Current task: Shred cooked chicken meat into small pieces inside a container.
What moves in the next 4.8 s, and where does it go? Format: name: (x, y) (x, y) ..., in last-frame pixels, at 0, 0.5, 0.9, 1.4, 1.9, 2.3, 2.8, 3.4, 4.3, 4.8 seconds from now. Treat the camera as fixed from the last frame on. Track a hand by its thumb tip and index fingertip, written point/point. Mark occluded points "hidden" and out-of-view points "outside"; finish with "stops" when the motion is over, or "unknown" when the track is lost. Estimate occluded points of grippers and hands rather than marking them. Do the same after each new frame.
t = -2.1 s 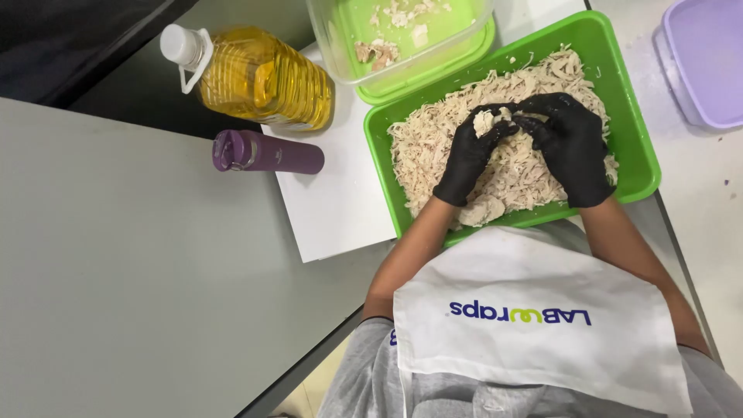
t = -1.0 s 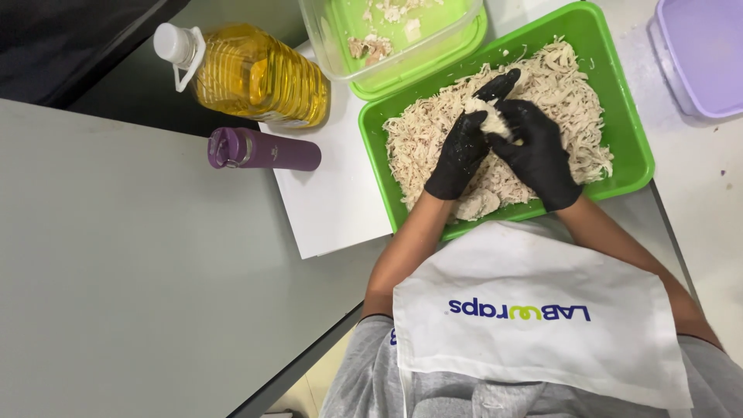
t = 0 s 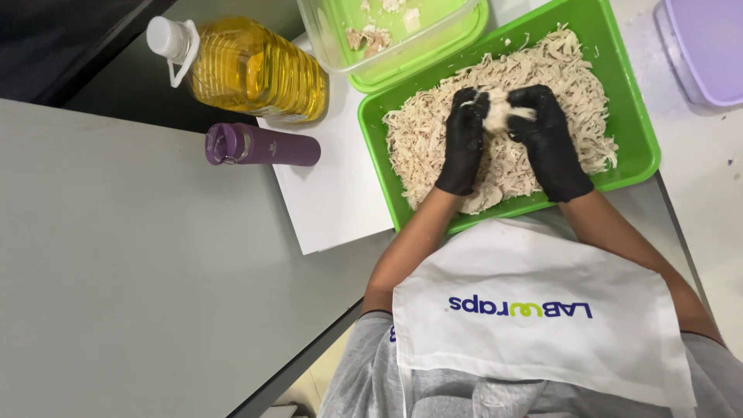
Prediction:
piece of cooked chicken: (499, 111) (491, 115) (506, 107) (513, 105) (510, 134) (521, 103) (545, 122) (564, 110) (568, 104) (529, 117)
left hand: (482, 108)/(490, 99) (473, 99)/(479, 83) (502, 111)/(502, 99) (491, 107)/(504, 91) (481, 106)/(482, 99) (496, 104)/(504, 79) (474, 100)/(477, 86) (490, 146)/(497, 129) (480, 123)/(477, 120) (513, 128)/(513, 97)
right hand: (508, 122)/(513, 103) (505, 124)/(506, 111) (507, 116)/(514, 98) (522, 116)/(519, 95) (507, 149)/(508, 131) (532, 117)/(532, 95) (523, 130)/(519, 120) (536, 110)/(544, 109) (544, 100)/(552, 98) (534, 129)/(527, 107)

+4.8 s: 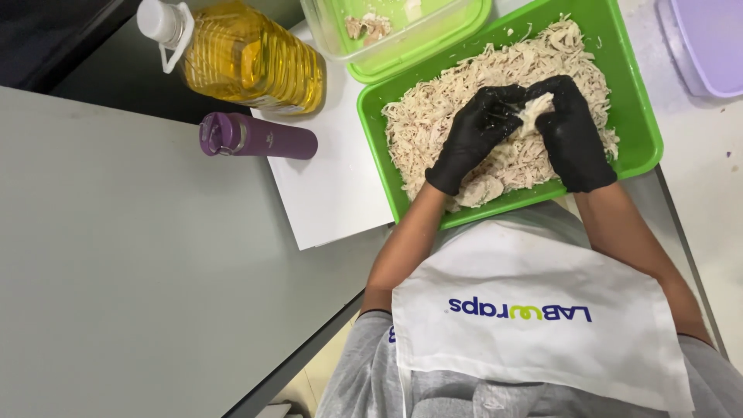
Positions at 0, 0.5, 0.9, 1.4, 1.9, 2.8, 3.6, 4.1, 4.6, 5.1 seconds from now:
piece of cooked chicken: (534, 111) (530, 104) (521, 105) (514, 106) (512, 110) (545, 119) (520, 98) (508, 122) (499, 121) (548, 94)
left hand: (518, 122)/(519, 91) (531, 138)/(525, 95) (504, 108)/(513, 96) (508, 114)/(498, 92) (509, 113)/(506, 104) (506, 115)/(512, 96) (509, 111)/(510, 86) (503, 106)/(506, 91) (491, 98)/(502, 85) (508, 116)/(516, 95)
right hand: (538, 124)/(533, 101) (533, 90)/(537, 88) (531, 101)/(521, 80) (520, 105)/(519, 79) (520, 111)/(513, 101) (542, 95)/(550, 85) (524, 106)/(526, 84) (517, 105)/(513, 103) (503, 118)/(510, 112) (535, 83)/(535, 76)

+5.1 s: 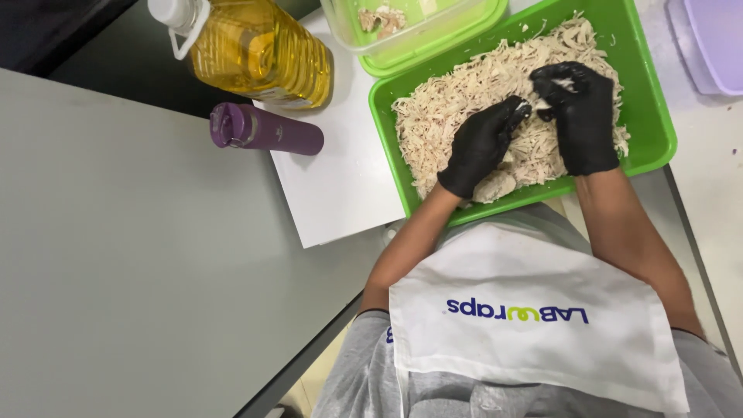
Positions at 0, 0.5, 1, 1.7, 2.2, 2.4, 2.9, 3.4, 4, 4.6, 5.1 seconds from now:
piece of cooked chicken: (550, 95) (519, 108) (531, 104) (550, 117) (553, 104) (536, 108) (534, 110) (522, 102) (507, 103) (501, 100) (471, 104)
left hand: (510, 116)/(518, 96) (500, 99)/(504, 87) (515, 101)/(516, 86) (494, 80)/(507, 74) (510, 106)/(514, 86) (516, 108)/(514, 90) (495, 92)/(492, 80) (522, 113)/(520, 91) (508, 114)/(507, 92) (487, 101)/(488, 88) (458, 87)/(458, 72)
right hand: (538, 84)/(537, 77) (514, 117)/(523, 93) (526, 115)/(532, 102) (531, 125)/(534, 112) (539, 109)/(540, 98) (533, 112)/(538, 102) (532, 114)/(528, 99) (528, 112)/(518, 91) (518, 105)/(523, 94) (513, 108)/(522, 97) (549, 96)/(551, 93)

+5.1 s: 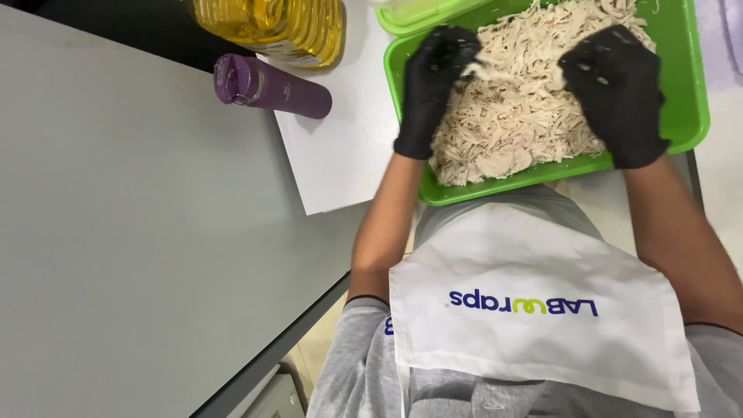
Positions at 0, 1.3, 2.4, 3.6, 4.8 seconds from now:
piece of cooked chicken: (483, 72) (534, 74) hidden hidden hidden
chunk of cooked chicken: (503, 160) (503, 160) (503, 160) (530, 100) (501, 79)
left hand: (471, 51)/(472, 34) (513, 87)/(516, 66) (474, 99)/(479, 86) (522, 79)/(529, 71) (521, 89)/(514, 64)
right hand: (569, 68)/(572, 66) (544, 88)/(557, 59) (538, 106)/(531, 109) (550, 77)/(547, 78) (526, 95)/(530, 71)

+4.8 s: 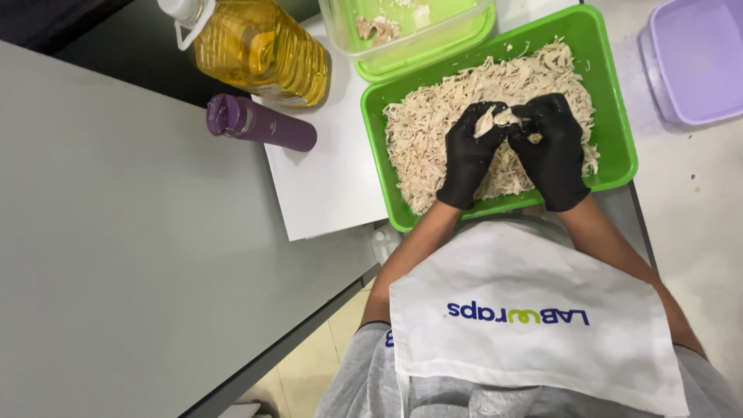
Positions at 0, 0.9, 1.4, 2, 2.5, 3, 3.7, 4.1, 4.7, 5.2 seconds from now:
chunk of cooked chicken: (497, 120) (478, 118) (465, 117) (485, 122) (469, 118) (494, 122) (472, 112) (492, 115) (499, 127) (508, 121)
left hand: (508, 127)/(500, 106) (489, 124)/(490, 107) (480, 120)/(474, 107) (495, 124)/(495, 110) (477, 111)/(478, 97) (503, 131)/(496, 113) (488, 118)/(480, 101) (503, 121)/(502, 104) (503, 123)/(505, 109) (520, 127)/(519, 109)
right hand: (513, 132)/(516, 112) (537, 125)/(542, 114) (531, 134)/(535, 121) (529, 121)/(541, 105) (525, 138)/(524, 128) (509, 127)/(513, 113) (536, 121)/(540, 106) (514, 127)/(518, 110) (527, 128)/(524, 112) (535, 116)/(540, 103)

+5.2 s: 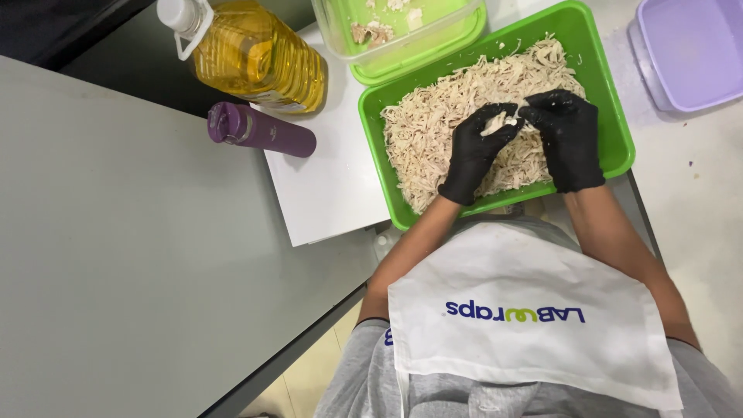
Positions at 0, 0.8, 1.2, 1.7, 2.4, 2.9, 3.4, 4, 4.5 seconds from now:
chunk of cooked chicken: (499, 122) (467, 110) (468, 112) (496, 139) (483, 132) (484, 130) (485, 124) (458, 121) (467, 117)
left hand: (512, 127)/(511, 109) (482, 112)/(475, 97) (474, 117)/(470, 100) (509, 151)/(509, 125) (493, 129)/(501, 118) (481, 121)/(490, 100) (497, 127)/(499, 110) (474, 122)/(473, 110) (485, 122)/(478, 103)
right hand: (526, 116)/(531, 102) (537, 129)/(544, 113) (572, 122)/(581, 96) (568, 100)/(583, 83) (523, 126)/(516, 112) (514, 111)/(512, 105) (512, 126)/(513, 118) (531, 130)/(534, 117) (541, 132)/(541, 120)

